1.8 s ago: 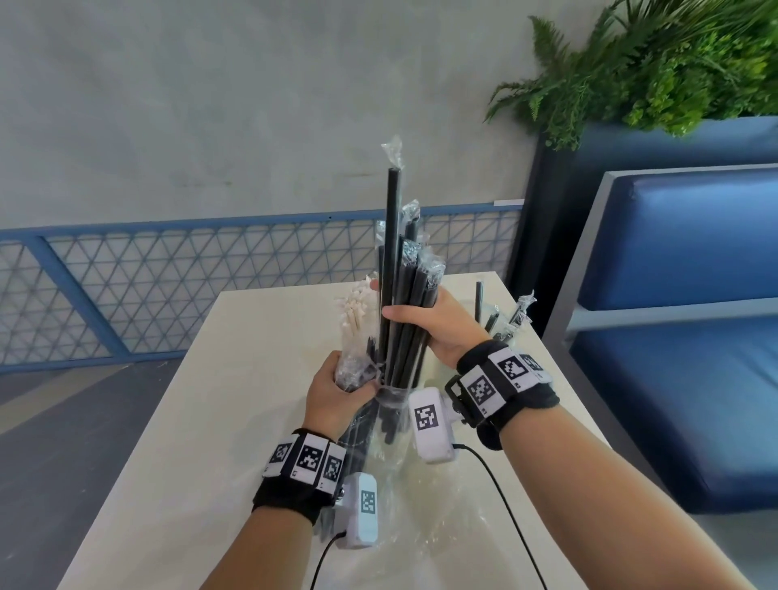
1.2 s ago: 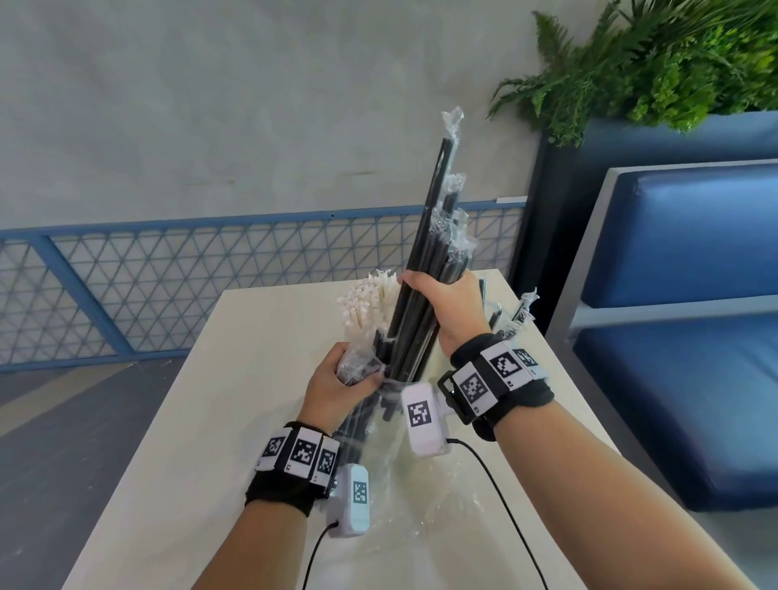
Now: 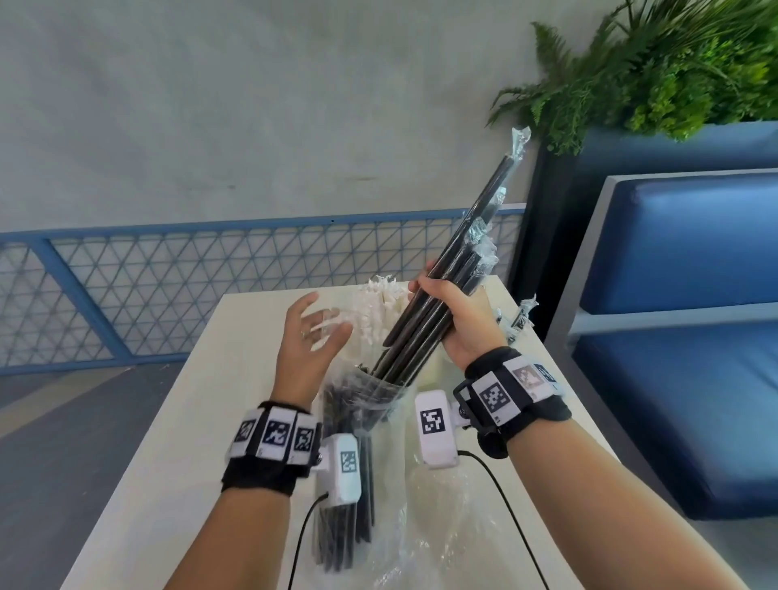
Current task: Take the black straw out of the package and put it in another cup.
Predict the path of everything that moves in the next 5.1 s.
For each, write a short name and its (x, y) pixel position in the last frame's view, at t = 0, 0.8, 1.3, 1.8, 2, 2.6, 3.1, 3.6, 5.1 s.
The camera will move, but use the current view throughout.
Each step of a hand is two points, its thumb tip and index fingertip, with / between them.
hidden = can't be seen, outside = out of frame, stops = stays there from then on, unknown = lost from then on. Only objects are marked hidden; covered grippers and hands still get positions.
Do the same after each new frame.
clear plastic straw package: (362, 456) (359, 436) (373, 408) (386, 416) (386, 416) (388, 416) (389, 419) (383, 416) (393, 451)
bunch of wrapped black straws: (444, 286) (521, 263) (547, 224) (470, 306) (467, 325) (471, 329) hidden hidden hidden
left hand: (352, 321)/(327, 300) (351, 396)/(327, 357) (367, 370)/(337, 330) (395, 384)/(357, 346) (394, 384)/(357, 343) (394, 385)/(358, 343) (394, 389)/(359, 347) (396, 391)/(359, 350) (402, 411)/(372, 367)
right hand: (417, 284)/(423, 271) (520, 229)/(523, 232) (519, 215)/(539, 208) (449, 308)/(463, 303) (444, 325)/(463, 319) (455, 302)/(453, 288) (443, 337)/(459, 309) (431, 320)/(424, 315) (383, 381)/(393, 351)

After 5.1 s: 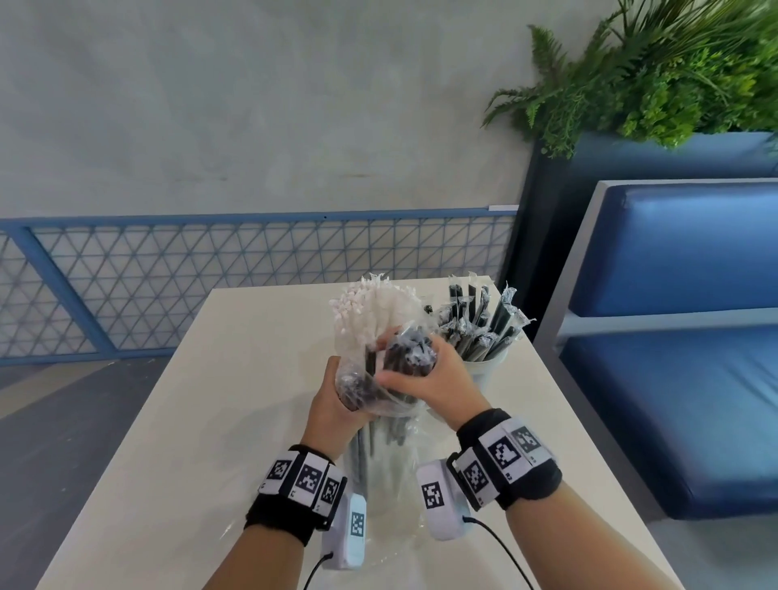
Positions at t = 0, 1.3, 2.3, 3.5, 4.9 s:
clear plastic straw package: (383, 450) (372, 436) (376, 435) (376, 460) (375, 446)
bunch of wrapped black straws: (404, 383) (526, 297) (464, 331) hidden hidden
bunch of wrapped black straws: hidden (342, 410) (348, 413) (365, 420) (415, 342)
left hand: (394, 410)/(364, 366) (355, 390)/(342, 379) (367, 388)/(353, 367) (401, 434)/(362, 335) (404, 416)/(390, 389)
right hand: (376, 380)/(386, 349) (560, 244)/(556, 253) (456, 297)/(458, 278) (346, 407)/(354, 383) (403, 301)/(401, 328)

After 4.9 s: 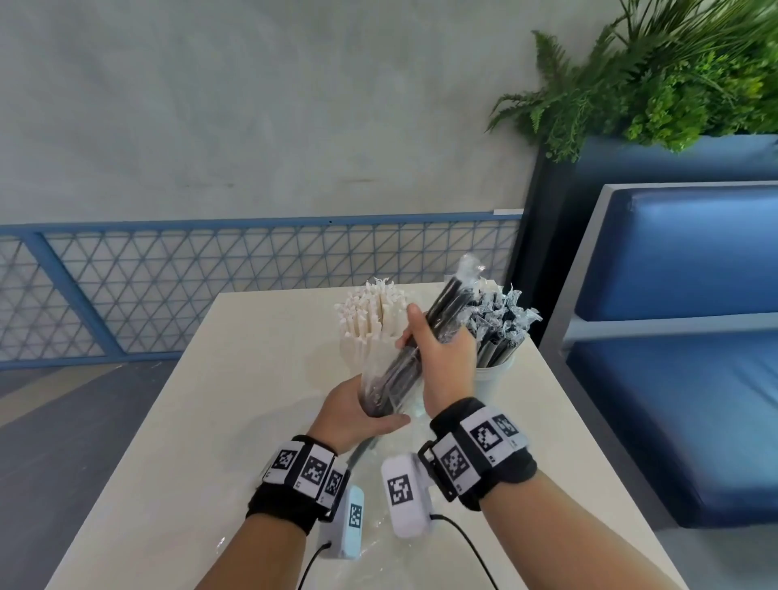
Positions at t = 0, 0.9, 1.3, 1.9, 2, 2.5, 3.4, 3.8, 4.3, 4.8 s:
clear plastic straw package: (379, 450) (380, 424) (381, 404) (380, 398) (375, 394) (367, 378) (405, 485) (383, 505) (375, 524) (406, 511)
bunch of wrapped black straws: (419, 347) (547, 239) (464, 278) (455, 320) (457, 317) hidden hidden hidden hidden hidden
left hand: (408, 420)/(394, 394) (372, 389)/(362, 387) (369, 378)/(358, 374) (372, 370)/(357, 370) (363, 368)/(358, 367) (326, 346)/(336, 350) (298, 417)/(315, 412) (312, 446)/(325, 433) (426, 577)/(409, 473) (400, 567)/(385, 463)
right hand: (407, 306)/(405, 333) (521, 218)/(526, 238) (444, 274)/(455, 279) (437, 317)/(460, 299) (432, 316)/(471, 285) (437, 400)/(427, 390) (496, 414)/(515, 393) (431, 545)/(434, 486) (425, 541)/(437, 482) (456, 552)/(486, 464)

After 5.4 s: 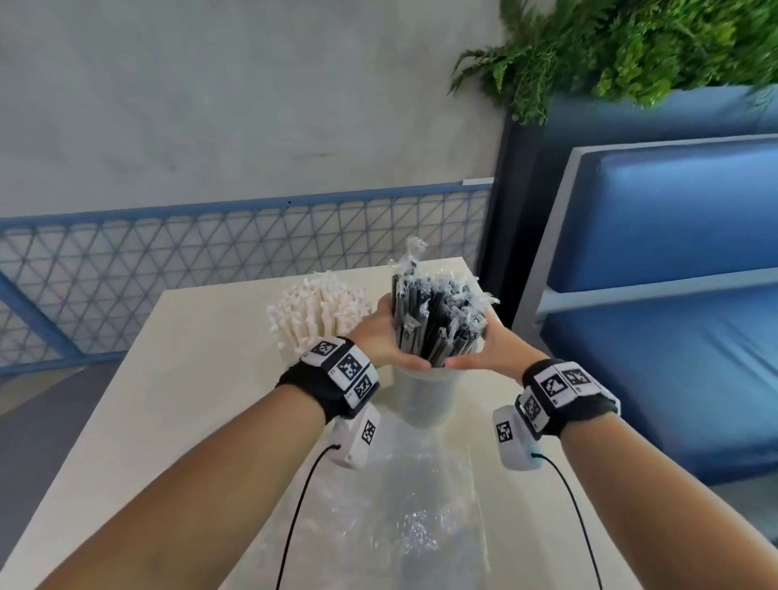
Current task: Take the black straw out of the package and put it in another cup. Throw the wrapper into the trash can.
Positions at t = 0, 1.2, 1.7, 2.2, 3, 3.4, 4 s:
clear plastic straw package: (395, 505) (395, 505) (395, 505) (395, 505) (273, 488) (229, 459) (229, 498)
left hand: (431, 365)/(405, 296) (449, 350)/(400, 260) (446, 318)/(392, 254) (347, 469)/(334, 422) (228, 459)/(119, 448) (223, 480)/(207, 459) (213, 506)/(221, 479)
right hand: (437, 362)/(460, 297) (429, 319)/(462, 260) (421, 302)/(447, 246) (373, 425)/(369, 404) (332, 457)/(336, 456) (308, 440)/(297, 437) (281, 481)/(273, 453)

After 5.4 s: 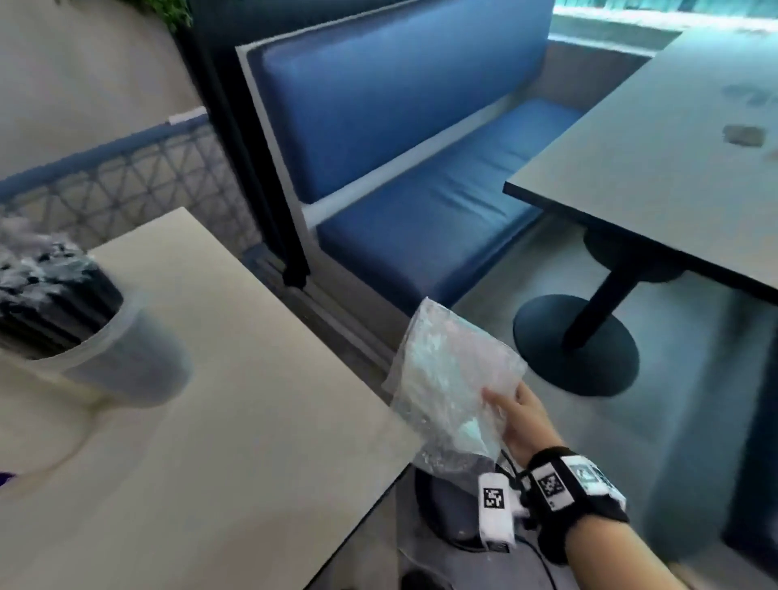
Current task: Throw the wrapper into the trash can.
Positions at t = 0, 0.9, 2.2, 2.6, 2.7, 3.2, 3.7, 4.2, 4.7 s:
translucent cup for black straws: (109, 347) (109, 347) (109, 347) (109, 347) (109, 347) (109, 347) (96, 356) outside outside
clear cup of white straws: (30, 420) (30, 420) (30, 420) (30, 420) (30, 420) (30, 420) outside outside outside

